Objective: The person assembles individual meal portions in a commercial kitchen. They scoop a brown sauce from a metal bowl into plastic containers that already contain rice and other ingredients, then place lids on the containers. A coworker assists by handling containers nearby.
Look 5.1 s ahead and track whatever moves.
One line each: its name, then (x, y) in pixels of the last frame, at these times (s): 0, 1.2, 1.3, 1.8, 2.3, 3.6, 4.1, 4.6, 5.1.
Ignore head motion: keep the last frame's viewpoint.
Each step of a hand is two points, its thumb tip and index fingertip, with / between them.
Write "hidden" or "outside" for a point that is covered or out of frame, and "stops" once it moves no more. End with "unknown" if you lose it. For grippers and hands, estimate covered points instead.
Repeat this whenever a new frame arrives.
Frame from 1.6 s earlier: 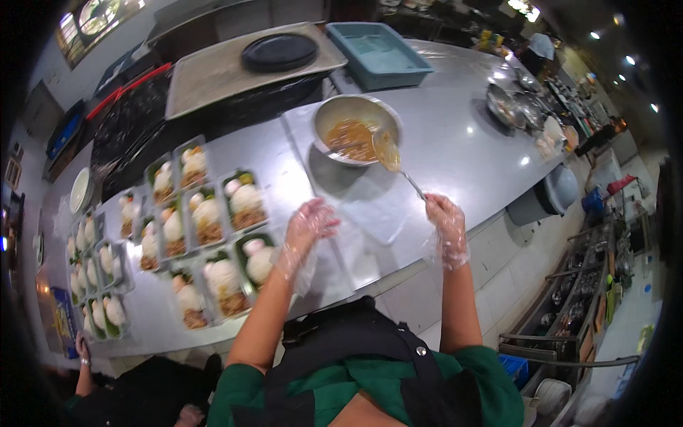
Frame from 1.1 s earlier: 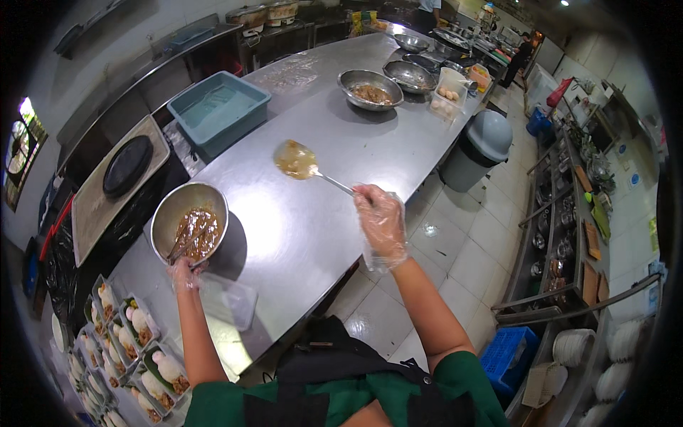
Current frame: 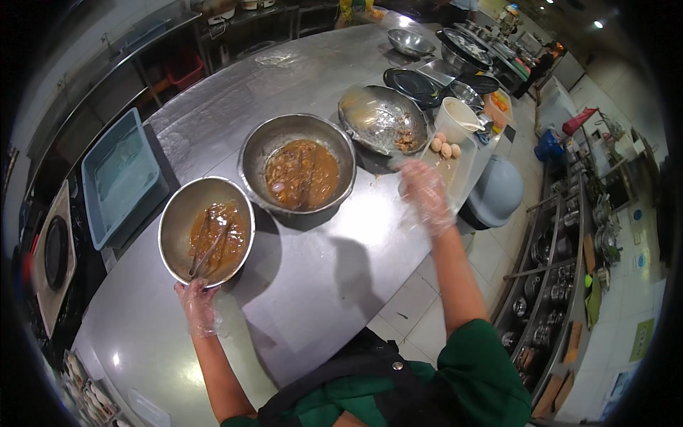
metal serving spoon: (374, 133) (218, 204) (226, 195) (226, 195) (226, 195) hidden hidden hidden hidden
square wooden plate: hidden hidden hidden hidden hidden (577, 332) (577, 332) (567, 359) (557, 397)
left hand: (197, 280)/(185, 276) (241, 373)/(224, 369) (269, 375)/(236, 373) outside/(238, 426) (248, 408)/(249, 399) (540, 207)/(537, 206) (573, 274)/(572, 275) (574, 266)/(572, 266) (577, 234)/(572, 233)
right hand: (403, 168)/(397, 169) (242, 231)/(234, 219) (222, 303)/(217, 298) (239, 399)/(229, 391) (383, 331)/(389, 328) (421, 398)/(417, 401) (557, 351)/(552, 351) (557, 370)/(556, 372) (555, 395)/(548, 398)

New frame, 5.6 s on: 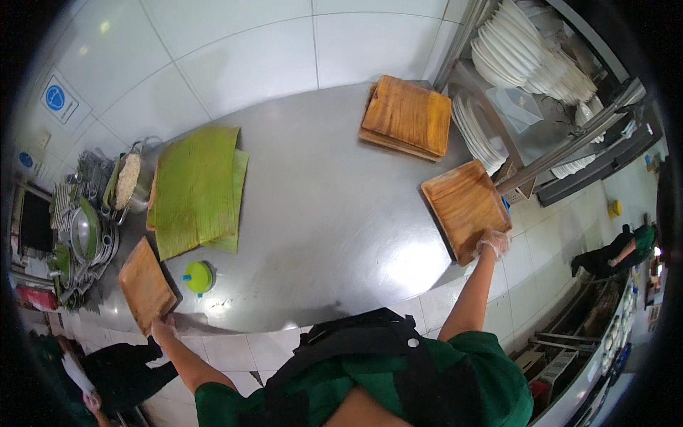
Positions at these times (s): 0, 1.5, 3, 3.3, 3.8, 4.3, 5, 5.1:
square wooden plate: (146, 285) (398, 120) (548, 261) hidden hidden hidden hidden hidden
banana leaf pieces: hidden hidden (522, 348) (535, 350) (551, 347) (570, 344) hidden hidden
left hand: (160, 316)/(157, 318) (296, 164)/(278, 155) (482, 368)/(484, 362) (509, 361)/(522, 350) (543, 353)/(539, 341) (564, 343)/(567, 340) (546, 355)/(543, 359) (548, 352)/(546, 355)
right hand: (485, 228)/(490, 237) (440, 128)/(435, 120) (506, 363)/(515, 357) (528, 358)/(519, 346) (548, 358)/(544, 350) (564, 353)/(563, 346) (542, 376)/(541, 372) (545, 377)/(544, 372)

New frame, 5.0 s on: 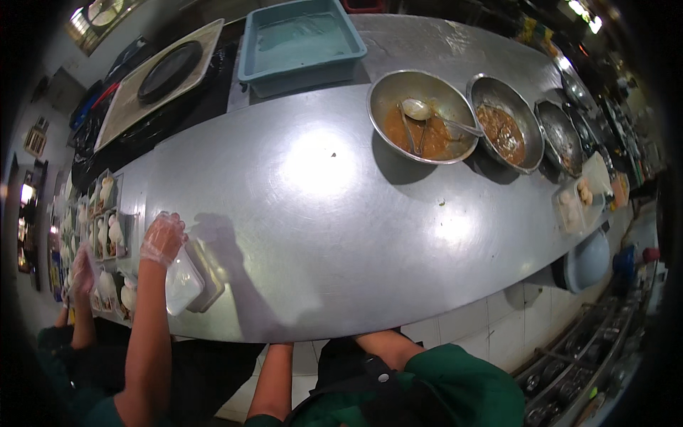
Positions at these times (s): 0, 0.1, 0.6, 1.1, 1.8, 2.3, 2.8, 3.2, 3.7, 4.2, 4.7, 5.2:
metal serving spoon: (429, 114) (429, 114) (429, 114) (430, 107) (459, 122) (459, 134) stops
metal tongs: (414, 135) (414, 135) (414, 135) (414, 135) (418, 134) (426, 134) (458, 149) (493, 147) (618, 167) (606, 163) hidden hidden
sauce-coated metal tongs: hidden hidden (493, 135) (493, 135) (493, 135) (493, 135) (493, 135) (493, 135) (493, 135) (493, 135) (492, 132) (476, 134)
left hand: (300, 314)/(299, 300) (292, 316)/(290, 303) (321, 357)/(322, 351) (393, 162)/(358, 145) (420, 154)/(408, 148) (421, 141)/(413, 139) (431, 207)/(423, 181) (512, 200)/(505, 193) (583, 127)/(576, 126) (562, 106)/(550, 94) (499, 137)/(494, 135) (469, 141)/(466, 133)
right hand: (325, 290)/(317, 291) (321, 291)/(315, 292) (461, 227)/(457, 226) (454, 119)/(449, 115) (489, 154)/(484, 149) (440, 140)/(436, 152) (470, 167)/(466, 156) (510, 170)/(505, 164) (623, 176)/(617, 175) (614, 178)/(616, 175) (580, 154)/(574, 148) (540, 160)/(534, 158)

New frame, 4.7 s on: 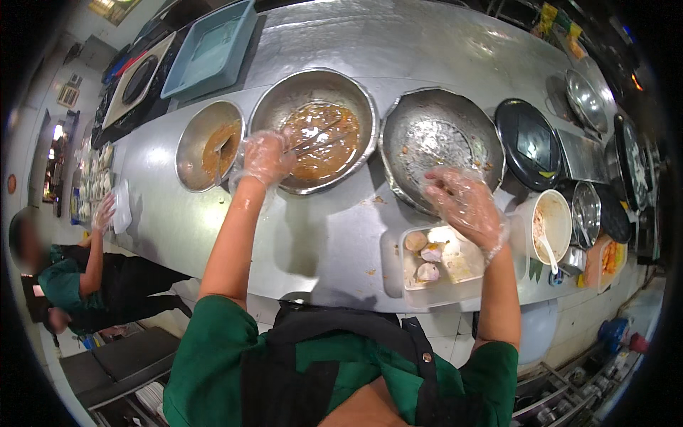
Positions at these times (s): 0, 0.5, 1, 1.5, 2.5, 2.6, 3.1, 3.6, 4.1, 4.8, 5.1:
small steel bowl of brown sauce: (210, 145) (210, 145) (210, 145) (210, 145) (210, 145) (210, 145) (210, 145) (226, 119) (215, 148) (250, 55) (303, 49)
metal serving spoon: (221, 153) (221, 153) (221, 153) (221, 153) (221, 153) (221, 153) (221, 153) (221, 153) (222, 163) (250, 69) (302, 60)
sauce-coated metal tongs: (315, 139) (326, 137) (326, 136) (327, 132) (589, 230) (588, 218) hidden hidden hidden hidden hidden
steel bowl with food scraps: (442, 149) (442, 149) (442, 149) (442, 149) (442, 149) (442, 149) (443, 148) (498, 64) (466, 55) (419, 47) (419, 47)
clear plastic tub of eggs: (454, 265) (454, 265) (454, 265) (454, 265) (454, 265) (454, 265) (454, 265) (454, 265) (454, 265) (454, 265) (469, 266)
left hand: (288, 149)/(285, 146) (285, 148)/(290, 138) (290, 162)/(293, 149) (267, 200)/(273, 196) (380, 202)/(378, 196) (393, 185)/(392, 183) (277, 204)/(282, 198) (223, 165)/(223, 162) (224, 161)/(227, 155) (242, 82)/(248, 77) (289, 62)/(294, 62)
right hand: (433, 191)/(433, 176) (323, 185)/(330, 179) (304, 166)/(317, 169) (316, 166)/(330, 166) (577, 248)/(578, 247) (591, 248)/(594, 253) (497, 169)/(500, 182) (499, 98)/(497, 82) (389, 98)/(390, 78) (490, 165)/(496, 162) (485, 225)/(497, 212)

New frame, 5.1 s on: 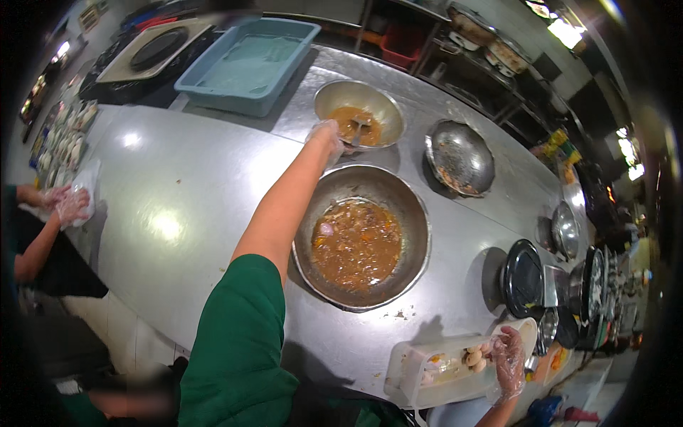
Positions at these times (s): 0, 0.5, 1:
small steel bowl of brown sauce: (360, 114) (359, 138) (359, 138)
clear plastic tub of eggs: (464, 364) (428, 348) hidden
large steel bowl of brown sauce: (361, 237) (361, 237) (363, 253)
left hand: (339, 122)/(341, 121) (302, 170)/(281, 146) (289, 418)/(285, 416)
right hand: (499, 342)/(503, 330) (500, 333)/(504, 316) (420, 353)/(407, 333)

